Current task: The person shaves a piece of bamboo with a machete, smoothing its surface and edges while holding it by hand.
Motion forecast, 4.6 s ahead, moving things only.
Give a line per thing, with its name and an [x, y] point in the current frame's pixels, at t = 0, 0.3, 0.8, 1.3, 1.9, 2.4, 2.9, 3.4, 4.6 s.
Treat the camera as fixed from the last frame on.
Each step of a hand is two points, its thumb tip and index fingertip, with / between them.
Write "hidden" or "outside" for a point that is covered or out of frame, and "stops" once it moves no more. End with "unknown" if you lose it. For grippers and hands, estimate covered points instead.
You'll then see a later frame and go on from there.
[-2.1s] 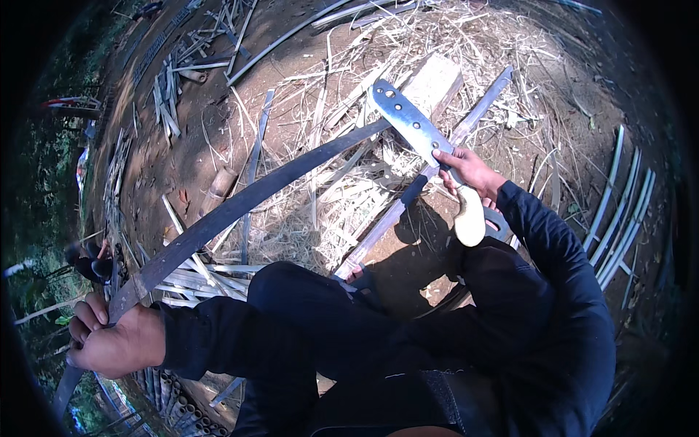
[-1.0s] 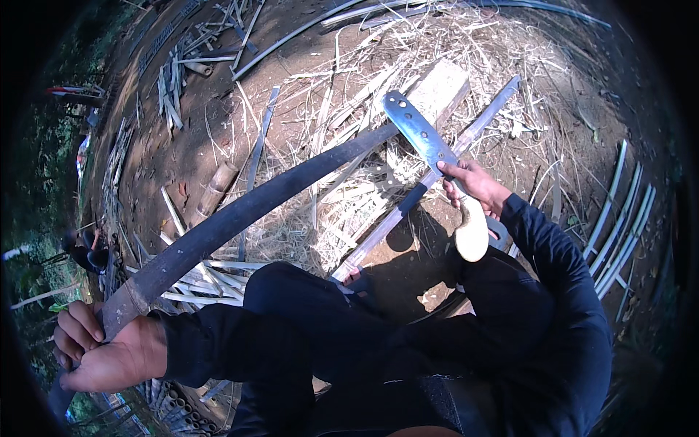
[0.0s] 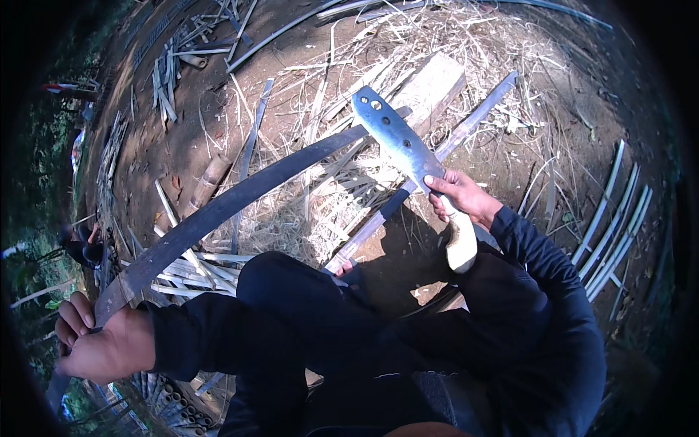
long bamboo strip: [186, 236] [177, 249] [188, 245] [246, 219] [257, 211] [268, 209] [265, 207] [252, 217] [241, 194]
machete with wooden handle: [417, 162] [422, 141] [312, 183] [348, 141] [331, 195] [412, 120] [404, 118] [375, 132] [381, 124]
left hand: [60, 353]/[71, 340] [72, 395]/[70, 360] outside/[100, 402] [116, 390]/[116, 336] [158, 350]/[169, 298] [176, 350]/[177, 301] [171, 350]/[164, 297] [162, 351]/[162, 301] [118, 316]/[131, 281]
right hand: [428, 176]/[432, 189] [425, 162]/[428, 165] [398, 216]/[361, 169] [409, 192]/[386, 147] [400, 208]/[373, 171] [430, 149]/[425, 136] [425, 144]/[430, 142] [409, 154]/[409, 146] [406, 144]/[412, 146]

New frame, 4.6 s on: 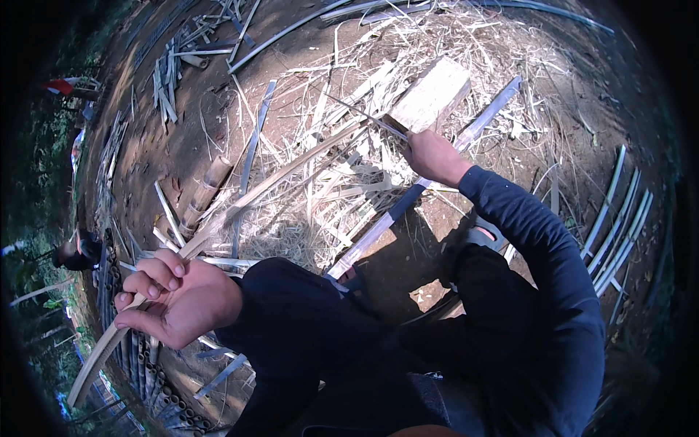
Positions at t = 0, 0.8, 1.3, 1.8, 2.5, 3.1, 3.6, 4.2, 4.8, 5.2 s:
long bamboo strip: [246, 200] [220, 237] [237, 242] [254, 224] [249, 221] [255, 218] [261, 206] [248, 211] [182, 221] [238, 177]
machete with wooden handle: [388, 127] [426, 114] [336, 149] [321, 176] [344, 185] [405, 127] [401, 132] [416, 112] [424, 146] [400, 184]
left hand: [117, 329]/[130, 293] [97, 374]/[115, 345] [151, 394]/[175, 350] [153, 318]/[221, 294] [164, 297]/[228, 291] [163, 278]/[222, 283] [150, 275]/[204, 285] [151, 274]/[195, 283] [114, 386]/[141, 390] [93, 258]/[118, 270]
right hand: [414, 148]/[419, 150] [440, 141]/[447, 145] [392, 189]/[373, 155] [401, 199]/[370, 167] [407, 204]/[386, 173] [427, 148]/[429, 143] [426, 152]/[429, 150] [430, 138]/[437, 138] [437, 173]/[441, 166] [416, 205]/[408, 185]

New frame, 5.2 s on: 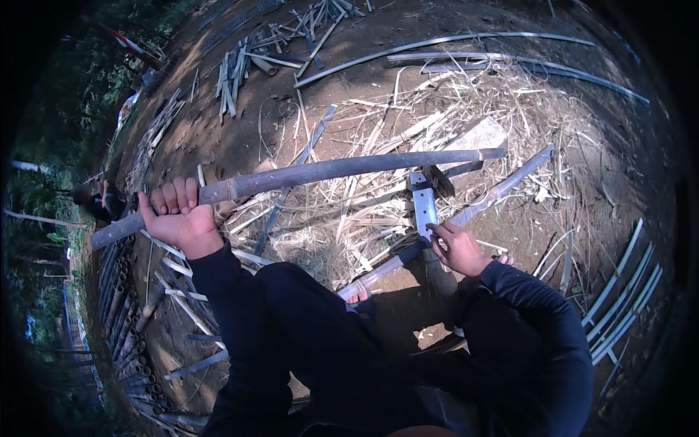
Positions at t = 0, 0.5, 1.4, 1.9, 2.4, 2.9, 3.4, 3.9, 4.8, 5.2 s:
long bamboo strip: [295, 175] [295, 154] [441, 172] [444, 194] [436, 196] [435, 189] [428, 182] [430, 177] [429, 177] [439, 171]
machete with wooden handle: [427, 221] [429, 224] [429, 224] [429, 224] [429, 224] [429, 224] [429, 224] [429, 224] [458, 212] [490, 198]
left hand: [139, 194]/[161, 214] [168, 131]/[192, 129] [418, 238]/[418, 259] [434, 259]/[443, 257] [415, 234]/[436, 250] [411, 228]/[427, 240] [407, 222]/[422, 235] [408, 218]/[425, 228] [405, 224]/[418, 233] [426, 238]/[428, 246]
right hand: [436, 243]/[433, 223] [460, 211]/[465, 202] [461, 167]/[441, 180] [425, 279]/[436, 256] [449, 208]/[453, 203] [426, 241]/[426, 235] [438, 258]/[454, 260] [443, 282]/[452, 256] [477, 241]/[486, 258] [514, 238]/[520, 231]

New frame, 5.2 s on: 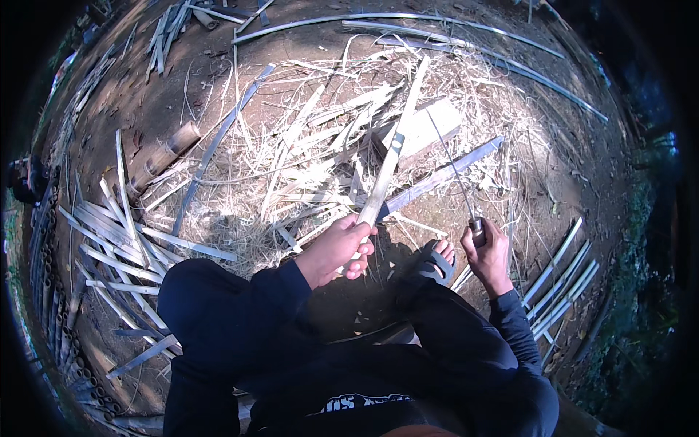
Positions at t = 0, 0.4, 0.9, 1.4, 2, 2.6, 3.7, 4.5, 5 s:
long bamboo strip: [394, 151] [391, 172] [386, 185] [375, 194] [380, 202] [392, 200] [374, 185] [369, 189] [384, 189]
machete with wooden handle: [465, 194] [365, 235] [345, 241] [368, 203] [399, 191] [367, 244] [383, 206] [408, 174] [367, 217]
left hand: [373, 225]/[374, 233] [370, 255]/[372, 261] [361, 280]/[361, 282] [349, 287]/[349, 292] [333, 318]/[332, 322] [347, 303]/[343, 314] [331, 309]/[327, 317] [311, 343]/[311, 336] [341, 301]/[334, 305]
right hand: [466, 229]/[472, 223] [406, 269]/[384, 236] [410, 256]/[386, 225] [414, 236]/[398, 202] [423, 216]/[413, 184] [403, 248]/[414, 219] [409, 232]/[416, 218] [422, 199]/[432, 193] [405, 229]/[410, 214]

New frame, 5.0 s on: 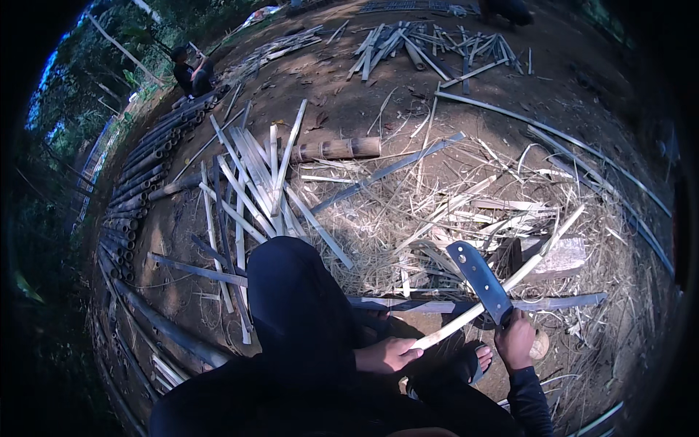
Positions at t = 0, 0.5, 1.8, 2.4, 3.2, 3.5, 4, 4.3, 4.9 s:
long bamboo strip: [509, 284] [511, 289] [485, 297] [476, 304] [475, 306] [468, 305] [456, 306] [489, 308] [482, 301]
machete with wooden handle: [491, 295] [493, 304] [535, 282] [477, 304] [509, 292] [492, 292] [573, 256] [550, 272] [522, 281]
left hand: [422, 352]/[412, 353] [442, 358]/[431, 362] [428, 335]/[413, 347] [413, 352]/[401, 363] [395, 359]/[383, 370] [377, 367]/[365, 375] [328, 375]/[320, 382] [379, 359]/[368, 374] [417, 339]/[401, 359]
right hand: [501, 328]/[512, 318] [498, 329]/[510, 327] [536, 312]/[543, 311] [511, 317]/[514, 311] [539, 305]/[544, 305] [521, 305]/[527, 302] [576, 281]/[576, 288] [545, 304]/[551, 308] [530, 309]/[534, 309]

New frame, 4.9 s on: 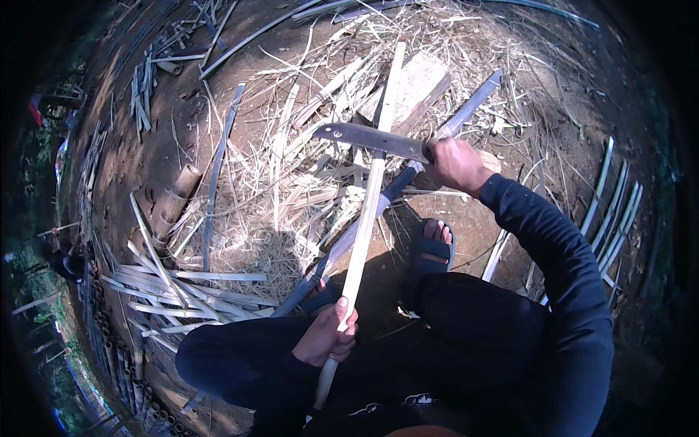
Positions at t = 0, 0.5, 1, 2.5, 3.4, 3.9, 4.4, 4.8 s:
long bamboo strip: [369, 208] [361, 237] [359, 236] [371, 222] [376, 230] [380, 226] [360, 224] [357, 231]
machete with wooden handle: [398, 145] [371, 213] [417, 129] [421, 123] [396, 184] [419, 152] [385, 176] [373, 184]
left hand: [344, 299]/[350, 326] [333, 333]/[339, 355] [316, 370]/[321, 390] [320, 374]/[323, 393] [335, 356]/[339, 376] [335, 353]/[339, 372] [331, 349]/[336, 368] [328, 356]/[332, 375]
right hand: [431, 161]/[436, 156] [414, 199]/[410, 188] [448, 142]/[456, 139] [455, 130]/[457, 126] [437, 202]/[443, 192] [453, 171]/[459, 163] [427, 183]/[430, 172] [420, 188]/[423, 181]

